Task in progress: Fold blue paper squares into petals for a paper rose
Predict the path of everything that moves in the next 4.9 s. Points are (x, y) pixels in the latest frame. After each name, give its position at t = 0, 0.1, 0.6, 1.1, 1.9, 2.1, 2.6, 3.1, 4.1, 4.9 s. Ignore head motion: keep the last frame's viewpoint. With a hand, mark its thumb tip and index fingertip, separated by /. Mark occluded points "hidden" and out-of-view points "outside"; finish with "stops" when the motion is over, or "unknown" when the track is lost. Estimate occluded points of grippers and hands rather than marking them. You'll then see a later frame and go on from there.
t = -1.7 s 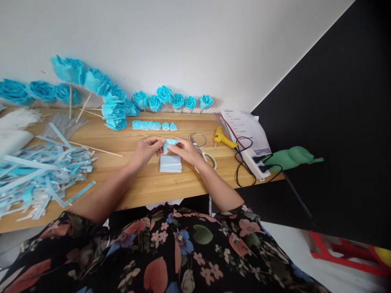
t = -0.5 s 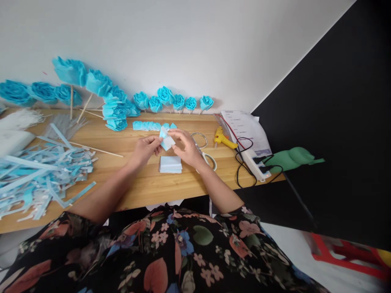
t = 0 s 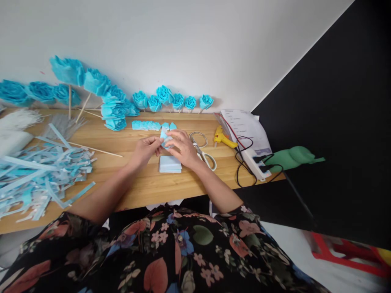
right hand: (167, 147)/(164, 147) (168, 144)/(167, 145) (171, 142)/(172, 142) (172, 140)/(170, 135) (173, 138)/(176, 144) (171, 140)/(175, 145) (170, 141)/(174, 145) (174, 137)/(174, 144) (168, 146)/(165, 145) (169, 144)/(168, 135)

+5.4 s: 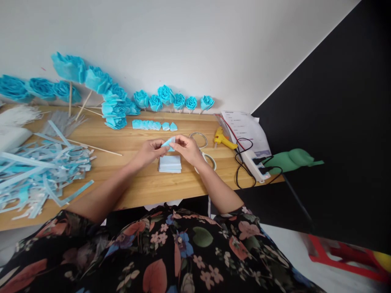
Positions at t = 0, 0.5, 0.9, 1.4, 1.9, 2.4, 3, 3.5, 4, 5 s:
right hand: (169, 144)/(170, 143) (171, 144)/(169, 143) (173, 143)/(164, 143) (174, 141)/(166, 134) (174, 137)/(172, 140) (171, 141)/(173, 144) (171, 143)/(168, 135) (170, 144)/(166, 137) (213, 134)/(209, 129) (198, 139)/(195, 140)

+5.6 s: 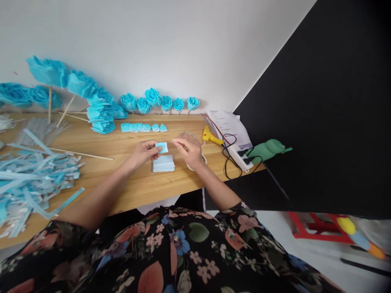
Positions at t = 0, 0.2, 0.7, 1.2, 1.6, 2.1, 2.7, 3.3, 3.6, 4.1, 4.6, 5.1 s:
white-handled scissors: (195, 161) (195, 161) (195, 161) (195, 161) (195, 161) (195, 161) (195, 161) (195, 161) (195, 161) (195, 161) (187, 159) (185, 160)
left hand: (165, 149)/(159, 152) (165, 150)/(159, 154) (165, 150)/(159, 154) (163, 149)/(159, 150) (161, 144)/(158, 150) (161, 143)/(159, 150) (163, 144)/(158, 150) (161, 142)/(159, 150) stops
right hand: (175, 143)/(171, 143) (169, 147)/(164, 146) (167, 147)/(160, 148) (165, 147)/(160, 148) (168, 149)/(159, 147) (164, 145)/(160, 134) (167, 143)/(165, 134) (191, 140)/(188, 137) (187, 143)/(182, 142) (184, 143)/(183, 144) (183, 142)/(182, 146) (170, 138)/(170, 140)

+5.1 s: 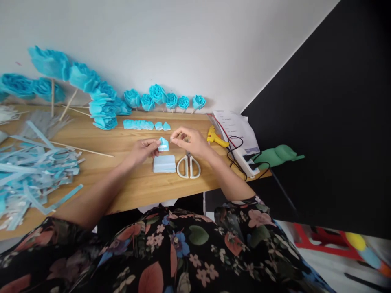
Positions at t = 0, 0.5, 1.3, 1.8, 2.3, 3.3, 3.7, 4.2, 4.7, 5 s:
blue paper square folded into a petal: (163, 145) (158, 141) (158, 141) (159, 143) (160, 145) (155, 140) (158, 143) (158, 144) (159, 146) (159, 148)
left hand: (164, 141)/(160, 151) (159, 136)/(156, 146) (161, 137)/(156, 145) (162, 140)/(160, 145) (163, 143)/(160, 146) (153, 135)/(152, 139) (157, 137)/(155, 142) (157, 138)/(155, 143) (160, 138)/(156, 145) (161, 143)/(157, 145)
right hand: (172, 139)/(173, 140) (168, 134)/(170, 135) (164, 139)/(159, 128) (164, 141)/(157, 127) (165, 142)/(157, 126) (166, 136)/(161, 127) (160, 142)/(161, 143) (163, 141)/(164, 144) (161, 143)/(165, 146) (161, 145)/(164, 148)

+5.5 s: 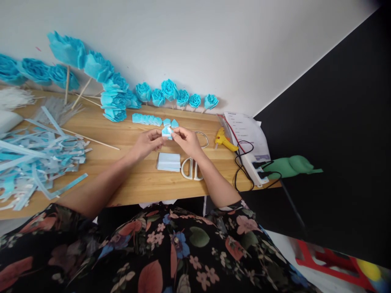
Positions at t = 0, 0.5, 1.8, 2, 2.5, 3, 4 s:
blue paper square folded into a petal: (167, 133) (168, 132) (169, 139) (169, 141) (169, 138) (167, 135) (171, 144)
left hand: (168, 137)/(163, 139) (168, 138)/(164, 140) (168, 141)/(163, 144) (169, 142)/(163, 145) (168, 141)/(162, 143) (167, 139)/(161, 141) (170, 145)/(163, 148)

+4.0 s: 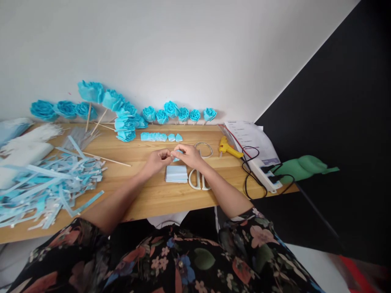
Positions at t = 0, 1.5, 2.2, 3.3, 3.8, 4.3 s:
blue paper square folded into a petal: (176, 156) (172, 148) (187, 139) (188, 141) (188, 141) hidden
thin roll of tape: (203, 151) (203, 151) (203, 151) (203, 151) (203, 144) (177, 153)
left hand: (176, 157)/(169, 161) (169, 146)/(167, 154) (168, 149)/(167, 150) (181, 170)/(181, 173) (179, 164)/(180, 167) (178, 156)/(179, 155)
right hand: (171, 152)/(175, 156) (174, 149)/(179, 154) (194, 140)/(191, 140) (205, 174)/(200, 173) (207, 149)/(206, 149) (179, 153)/(176, 153)

